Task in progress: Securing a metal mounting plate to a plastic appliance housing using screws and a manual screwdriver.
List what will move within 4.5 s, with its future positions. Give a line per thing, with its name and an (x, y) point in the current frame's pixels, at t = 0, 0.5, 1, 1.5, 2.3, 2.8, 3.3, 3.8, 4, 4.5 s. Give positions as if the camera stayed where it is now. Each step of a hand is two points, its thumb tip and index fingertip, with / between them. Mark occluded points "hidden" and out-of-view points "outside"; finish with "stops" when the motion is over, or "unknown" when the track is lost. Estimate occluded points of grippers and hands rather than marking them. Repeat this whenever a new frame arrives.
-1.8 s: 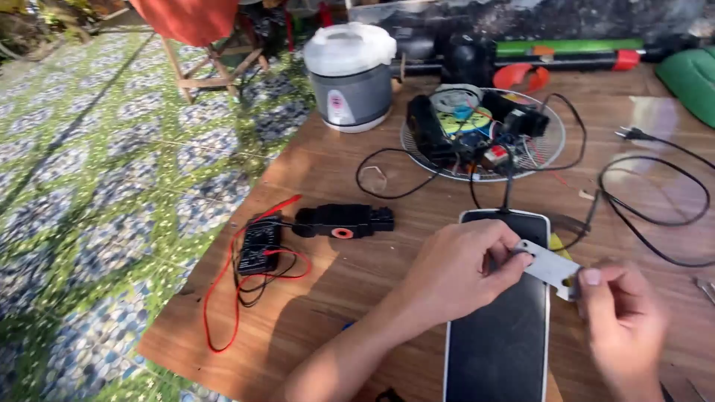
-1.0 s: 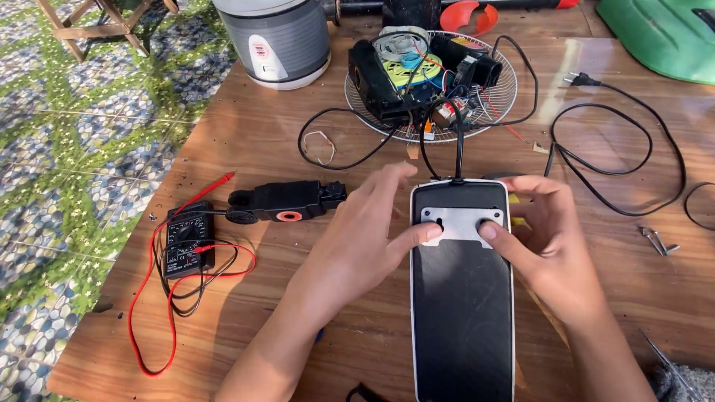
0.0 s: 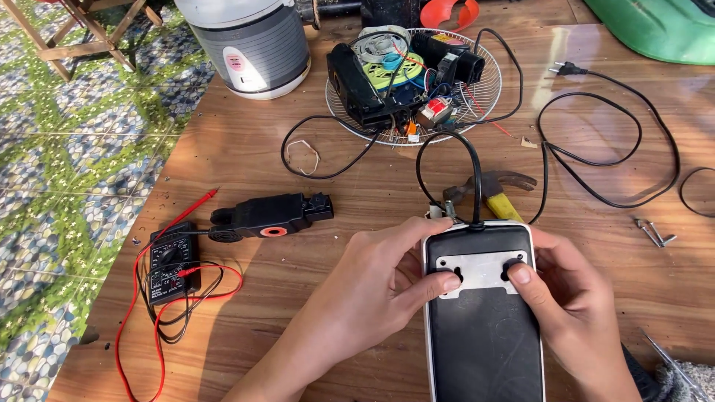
metal mounting plate with keyholes: (481, 271) (478, 270) (482, 270) (486, 270) (486, 270) (490, 266) (492, 269) stops
black and white appliance housing: (484, 329) (488, 330) (493, 336) (502, 335) (520, 346) (523, 339) (519, 336) (508, 336) (508, 340) (504, 342)
long silver screw: hidden hidden hidden hidden hidden hidden hidden (642, 232) (562, 258) (537, 250)
left hand: (455, 282)/(456, 225) (453, 286)/(454, 233) (452, 286)/(480, 268) (480, 290)/(491, 260) (472, 279)/(483, 257) (478, 275)/(487, 256) (483, 276)/(490, 254) stops
right hand: (515, 271)/(508, 236) (517, 265)/(505, 239) (514, 265)/(503, 239) (517, 266)/(505, 238) outside (651, 230)/(656, 229) (649, 229)/(651, 229) (646, 242)/(635, 221) (582, 259)/(578, 250) (556, 253)/(548, 246)

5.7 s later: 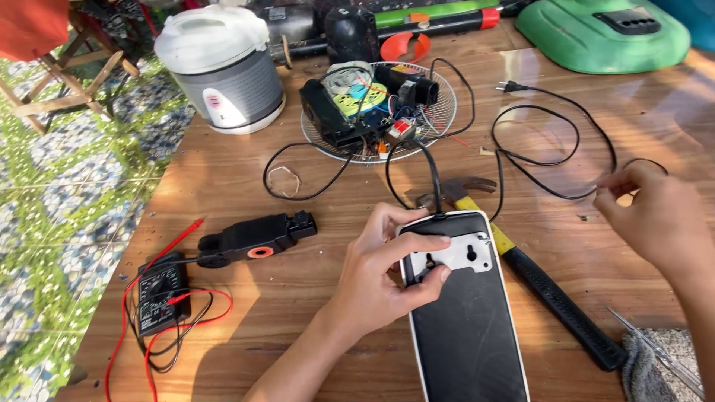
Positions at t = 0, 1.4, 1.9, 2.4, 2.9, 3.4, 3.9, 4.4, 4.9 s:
metal mounting plate with keyholes: (450, 256) (418, 255) (455, 257) (454, 256) (451, 254) (447, 254) (445, 252) (442, 252) (451, 258)
black and white appliance housing: (463, 315) (451, 311) (471, 324) (468, 319) (466, 321) (458, 326) (453, 326) (453, 328) (467, 328)
long silver screw: hidden hidden (626, 225) (616, 201) (487, 274) (470, 256) (431, 281) (415, 278) (424, 287)
left hand: (445, 267)/(445, 243) (429, 280)/(412, 222) (446, 276)/(417, 234) (448, 276)/(417, 231) (447, 274)/(415, 228) (427, 270)/(412, 234) (419, 263)/(416, 242) (414, 260)/(410, 242) (424, 263)/(415, 241)
right hand: (603, 197)/(602, 194) (425, 263)/(408, 234) (675, 222)/(664, 209) (623, 204)/(625, 204) (508, 285)/(499, 278) (488, 273)/(488, 265) (448, 289)/(441, 285) (422, 290)/(423, 291) outside/(714, 283)

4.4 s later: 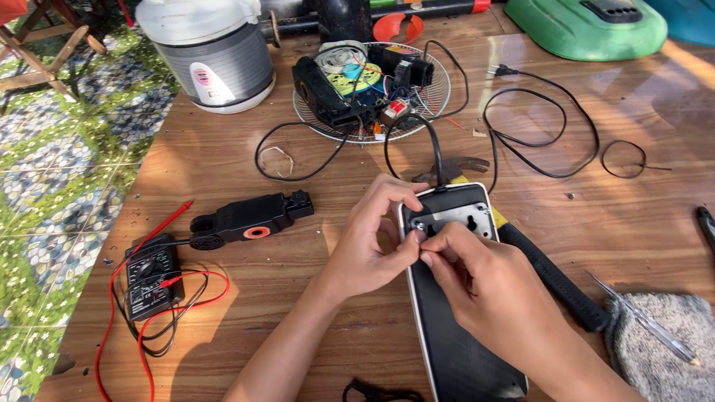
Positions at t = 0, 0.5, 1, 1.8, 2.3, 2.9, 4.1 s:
black and white appliance housing: (463, 295) (475, 295) (477, 295) (477, 288) (472, 297) (466, 294) (462, 295)
clear-handled screwdriver: (650, 324) (650, 324) (650, 324) (650, 324) (650, 324) (650, 324) (589, 258)
short screw: (570, 195) (570, 195) (580, 199) (494, 231) (497, 236) (495, 233) (487, 236)
right hand: (429, 261)/(430, 262) (703, 257)/(691, 250) (579, 206)/(576, 198) (491, 239)/(490, 244) (497, 233)/(492, 238) (660, 340)/(667, 321) (592, 267)/(596, 253)

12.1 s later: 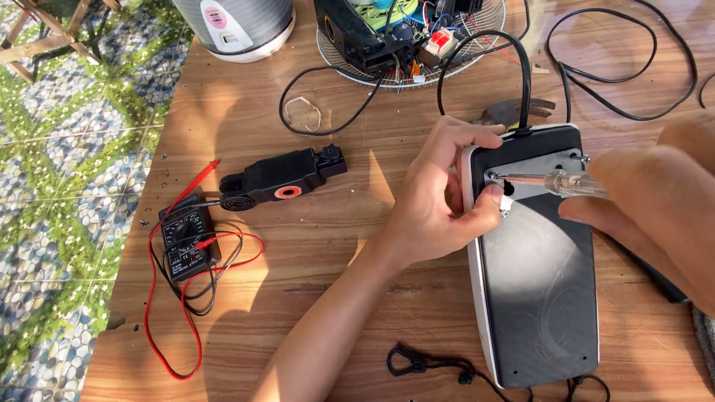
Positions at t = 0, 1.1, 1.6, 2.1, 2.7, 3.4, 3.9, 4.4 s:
black and white appliance housing: (534, 255) (535, 258) (533, 259) (535, 259) (533, 258) (537, 262) (535, 263) (541, 267)
clear-handled screwdriver: (570, 183) (584, 179) (579, 185) (578, 190) (563, 184) (552, 191) (531, 198) (544, 179)
right hand: (590, 221)/(597, 153) (583, 210)/(670, 170) (572, 205)/(652, 176) (563, 198)/(602, 148) (555, 193)/(644, 202) (569, 190)/(583, 175) (484, 187)/(489, 183) (549, 190)/(622, 204)

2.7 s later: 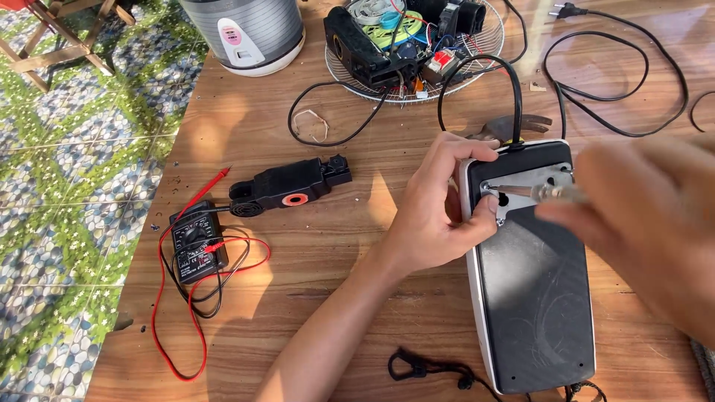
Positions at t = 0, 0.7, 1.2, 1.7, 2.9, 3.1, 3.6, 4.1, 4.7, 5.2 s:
metal mounting plate with keyholes: (526, 189) (533, 188) (531, 194) (532, 192) (521, 196) (526, 186) (533, 191) (527, 190) (537, 200) (536, 198)
black and white appliance housing: (530, 264) (534, 267) (532, 268) (537, 272) (540, 282) (542, 281) (536, 280) (542, 282) (545, 291) (546, 289)
clear-handled screwdriver: (556, 193) (547, 200) (527, 208) (540, 191) (523, 204) (520, 204) (511, 203) (585, 194) (694, 181) (702, 186)
long silver screw: (569, 170) (577, 173) (575, 176) hidden hidden (581, 179) hidden hidden (586, 181) (578, 177)
right hand: (549, 201)/(630, 210) (561, 199)/(574, 185) (484, 197)/(488, 194) (545, 201)/(613, 215) (550, 211)/(587, 217) (554, 202)/(573, 241) (564, 196)/(588, 244) (596, 212)/(571, 231) (690, 197)/(714, 172) (714, 209)/(711, 171)

